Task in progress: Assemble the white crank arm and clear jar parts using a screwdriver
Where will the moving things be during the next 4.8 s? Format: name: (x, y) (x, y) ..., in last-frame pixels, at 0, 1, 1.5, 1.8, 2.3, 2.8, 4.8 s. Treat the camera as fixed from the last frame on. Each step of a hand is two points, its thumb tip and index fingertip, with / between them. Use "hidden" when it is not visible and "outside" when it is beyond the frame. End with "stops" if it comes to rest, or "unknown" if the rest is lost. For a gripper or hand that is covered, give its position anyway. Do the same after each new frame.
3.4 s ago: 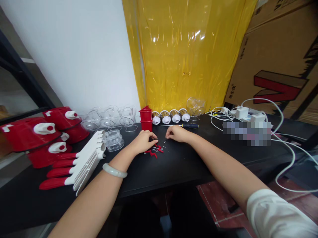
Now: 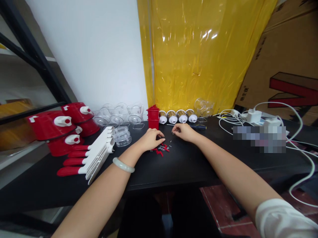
white crank arm with red handle: (99, 138) (99, 138) (99, 138) (99, 138) (99, 138) (99, 139) (91, 125)
left hand: (165, 139)/(164, 137) (165, 140)/(164, 138) (163, 140)/(164, 138) (164, 140)/(164, 138) (143, 122)/(143, 121) (99, 138)/(99, 136) (94, 129)/(89, 124)
right hand: (174, 133)/(172, 133) (175, 136)/(172, 135) (177, 134)/(171, 134) (176, 135)/(170, 134) (174, 136)/(171, 135) (173, 138)/(172, 137) (171, 138)/(168, 137)

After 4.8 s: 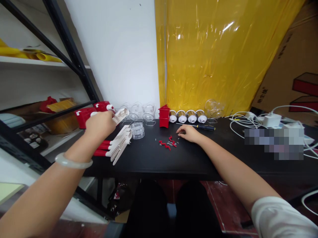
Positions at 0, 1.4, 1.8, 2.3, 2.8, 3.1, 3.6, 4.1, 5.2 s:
white crank arm with red handle: (116, 119) (164, 122) (167, 123) (169, 125) (170, 126) stops
left hand: (118, 122)/(115, 118) (166, 119)/(171, 123) (169, 120)/(170, 131) (172, 123)/(172, 133) (172, 123)/(172, 135) (174, 124)/(174, 123) (176, 125)/(176, 125) (176, 127)/(177, 126) (169, 123)/(176, 128)
right hand: (179, 135)/(176, 133) (175, 124)/(174, 120) (175, 124)/(174, 121) (174, 126)/(174, 123) (173, 128)/(177, 123) (173, 128)/(177, 124) (174, 127)/(179, 124) (173, 128)/(179, 124) (175, 126)/(182, 117)

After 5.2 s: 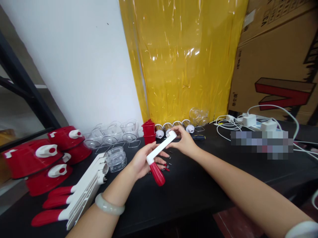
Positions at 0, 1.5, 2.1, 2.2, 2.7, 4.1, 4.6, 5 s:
small red plastic latch: hidden (160, 139) (161, 141) (160, 140) (162, 142) (166, 142) stops
left hand: (157, 144)/(165, 147) (159, 151)/(157, 149) (159, 152)/(157, 152) (159, 152)/(157, 152) (160, 153)/(159, 152) (165, 155)/(165, 152) stops
right hand: (164, 146)/(170, 133) (170, 152)/(171, 150) (169, 148)/(170, 148) (168, 146)/(169, 145) (163, 148)/(166, 146) (163, 146)/(172, 138) (165, 142)/(168, 127) (165, 144)/(167, 128)

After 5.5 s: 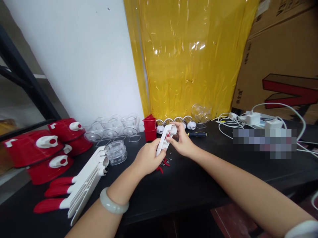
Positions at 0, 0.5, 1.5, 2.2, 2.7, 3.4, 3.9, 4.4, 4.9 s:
white crank arm with red handle: (162, 141) (163, 140) (159, 136) (160, 135) (155, 133) (148, 131) (153, 134) (154, 133) (152, 131)
small red plastic latch: (167, 136) (168, 135) (164, 134) (165, 133) (159, 132) (150, 130) hidden hidden hidden
flat white crank cover plate: (84, 198) (84, 198) (85, 199) (92, 197) (127, 141) (171, 137) (160, 139) (160, 139) (174, 135)
left hand: (164, 149)/(166, 144) (164, 149)/(167, 141) (158, 143)/(156, 142) (158, 143)/(155, 142) unknown
right hand: (166, 138)/(171, 125) (166, 138)/(171, 125) (98, 172)/(94, 178) (103, 176)/(103, 172) (140, 128)/(136, 126) (177, 129)/(173, 127) (168, 135)/(163, 132) (162, 139)/(164, 131) (172, 125)/(176, 126)

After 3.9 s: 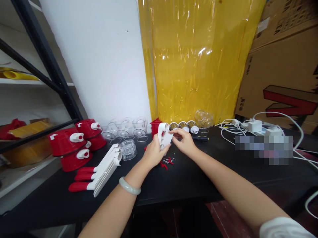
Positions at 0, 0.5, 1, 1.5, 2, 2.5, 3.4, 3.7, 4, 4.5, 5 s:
white crank arm with red handle: (160, 136) (161, 135) (160, 133) (162, 134) (164, 137) (164, 138) (165, 141) (165, 141) (165, 141) (164, 141) (156, 132)
flat white crank cover plate: (166, 140) (167, 140) (178, 137) (173, 133) (170, 138) (170, 138) hidden hidden hidden hidden (159, 134)
left hand: (169, 145)/(162, 138) (171, 146)/(164, 137) (164, 139)/(163, 133) (165, 140)/(165, 133) (168, 143)/(165, 133) (170, 144)/(166, 132) (170, 145)/(167, 135) (170, 145)/(168, 135) (170, 145)/(168, 135) (172, 147)/(172, 141) (161, 135)/(156, 130)
right hand: (173, 137)/(169, 134) (168, 139)/(170, 133) (177, 129)/(181, 130) (171, 135)/(171, 133) (168, 141)/(168, 132) (167, 144)/(168, 133) (167, 146)/(167, 136) (166, 146)/(167, 136) (166, 146)/(167, 137) (165, 146)/(167, 138) (169, 138)/(168, 138)

